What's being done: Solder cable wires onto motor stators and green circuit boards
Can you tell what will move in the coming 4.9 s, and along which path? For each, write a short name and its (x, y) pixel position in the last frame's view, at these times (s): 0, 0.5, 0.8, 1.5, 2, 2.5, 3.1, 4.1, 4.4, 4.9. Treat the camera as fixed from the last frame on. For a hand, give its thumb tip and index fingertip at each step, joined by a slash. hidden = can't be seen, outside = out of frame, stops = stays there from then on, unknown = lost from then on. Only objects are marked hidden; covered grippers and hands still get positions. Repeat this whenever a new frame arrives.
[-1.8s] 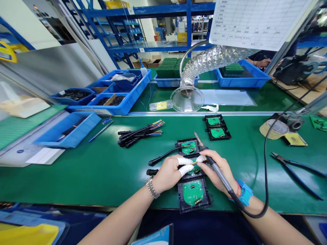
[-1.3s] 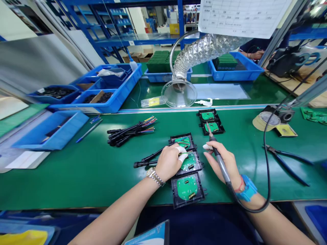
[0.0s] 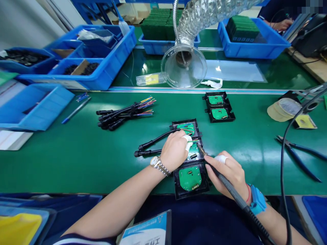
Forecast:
soldering iron: (225, 182) (225, 182) (226, 182) (227, 176) (229, 173) (228, 177) (226, 167) (220, 162) stops
left hand: (190, 143)/(189, 143) (190, 143)/(190, 143) (190, 143)/(190, 143) (189, 144)/(189, 143) (190, 144)/(189, 144) (189, 144)/(189, 144) (189, 144)/(190, 143) (191, 143)/(195, 139) (189, 144)/(197, 139) (192, 143)/(194, 142)
right hand: (209, 168)/(204, 157) (209, 168)/(205, 158) (209, 168)/(205, 157) (211, 165)/(206, 155) (214, 164)/(208, 155) (212, 167)/(206, 157) (214, 162)/(210, 152) (211, 161)/(208, 149) stops

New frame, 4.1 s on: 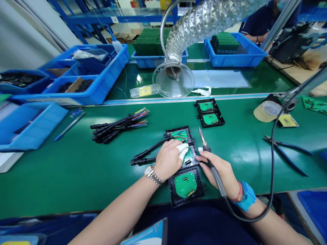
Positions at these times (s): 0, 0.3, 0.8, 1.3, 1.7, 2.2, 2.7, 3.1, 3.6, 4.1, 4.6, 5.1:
soldering iron: (212, 165) (212, 165) (212, 165) (212, 166) (211, 166) (225, 192) (223, 188) (225, 177) (223, 180) (222, 187) (222, 185) (228, 193)
black cable with colored wires: (152, 160) (152, 161) (153, 160) (151, 159) (143, 173) (143, 173) (143, 172) stops
left hand: (184, 149)/(188, 145) (182, 150)/(190, 145) (185, 149)/(187, 148) (186, 152)/(186, 153) stops
right hand: (204, 165)/(199, 154) (204, 165)/(199, 154) (204, 165)/(200, 153) (203, 165)/(199, 153) (203, 164)/(199, 154) (211, 180)/(205, 169) (205, 174)/(199, 165) (206, 169)/(199, 163) (206, 171)/(200, 164) (205, 175)/(199, 167) (205, 174)/(199, 165) (211, 179)/(204, 169)

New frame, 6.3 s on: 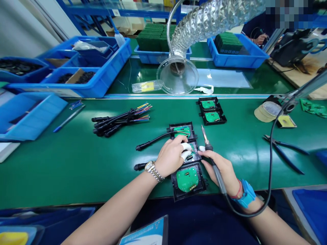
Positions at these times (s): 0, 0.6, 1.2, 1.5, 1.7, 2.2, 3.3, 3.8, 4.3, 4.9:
soldering iron: (214, 165) (214, 164) (231, 181) (228, 180) (227, 178) (229, 174) (228, 182) (228, 182) (240, 180) (288, 143)
right hand: (205, 162)/(200, 153) (206, 162)/(200, 154) (215, 170)/(210, 160) (213, 171)/(205, 165) (212, 169)/(205, 163) (212, 167)/(206, 162) (212, 172)/(204, 165) (212, 173)/(204, 166) (225, 171)/(218, 163) (268, 134)/(269, 126)

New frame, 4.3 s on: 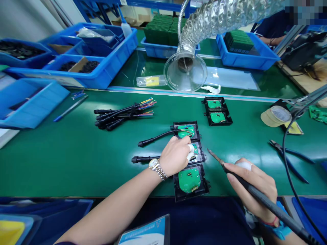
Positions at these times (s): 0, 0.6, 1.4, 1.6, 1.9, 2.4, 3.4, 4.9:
soldering iron: (247, 186) (297, 151) (275, 115) (269, 116) (268, 116) (291, 115) (297, 117) hidden
black cable with colored wires: (149, 159) (151, 160) (149, 160) (150, 160) (151, 157) (166, 154) stops
left hand: (192, 153)/(190, 155) (191, 152)/(190, 155) (193, 153)/(191, 155) (193, 153)/(192, 155) (193, 154)/(193, 154) (269, 223)/(275, 222) (255, 226)/(269, 237) (174, 147)/(179, 144)
right hand: (231, 176)/(224, 167) (276, 140)/(278, 132) (266, 101)/(270, 90) (258, 108)/(259, 99) (259, 105)/(260, 99) (290, 102)/(285, 100) (300, 106)/(296, 103) unknown

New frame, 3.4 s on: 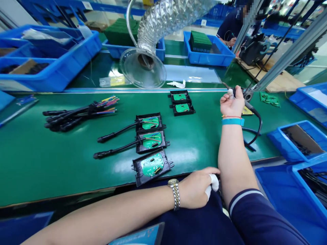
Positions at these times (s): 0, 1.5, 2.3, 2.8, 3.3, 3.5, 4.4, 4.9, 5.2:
soldering iron: (239, 97) hidden (172, 152) (172, 154) (177, 152) (168, 151) (179, 153) (183, 178) (178, 175)
black cable with colored wires: hidden hidden (67, 104) (19, 99) (116, 163) (121, 165) (120, 163) (125, 164) (124, 164)
black housing with green circuit board: (152, 166) (152, 166) (150, 156) (151, 156) (147, 156) (148, 158) (155, 157) stops
left hand: (207, 189)/(218, 195) (127, 132)/(135, 131) (70, 94)/(74, 92) (55, 102)/(54, 96) (138, 155)/(145, 153) (146, 159)/(153, 157) (151, 149)/(155, 149) stops

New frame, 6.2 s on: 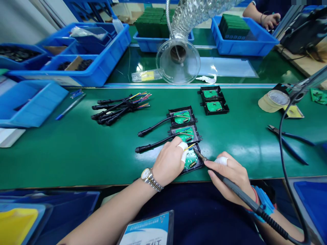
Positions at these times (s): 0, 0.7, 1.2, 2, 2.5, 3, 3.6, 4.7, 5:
soldering iron: (228, 182) (229, 178) (226, 181) (233, 185) (221, 164) (219, 164) stops
left hand: (184, 151)/(186, 152) (183, 152)/(184, 154) (184, 151)/(184, 154) (183, 151)/(184, 154) (183, 151)/(185, 152) (185, 151)/(186, 151) (185, 153)/(193, 146) (189, 152)/(188, 152) (189, 152)/(189, 151)
right hand: (213, 172)/(204, 164) (214, 170)/(206, 161) (213, 172)/(205, 163) (217, 174)/(209, 165) (208, 168)/(207, 155) (207, 168)/(203, 156) stops

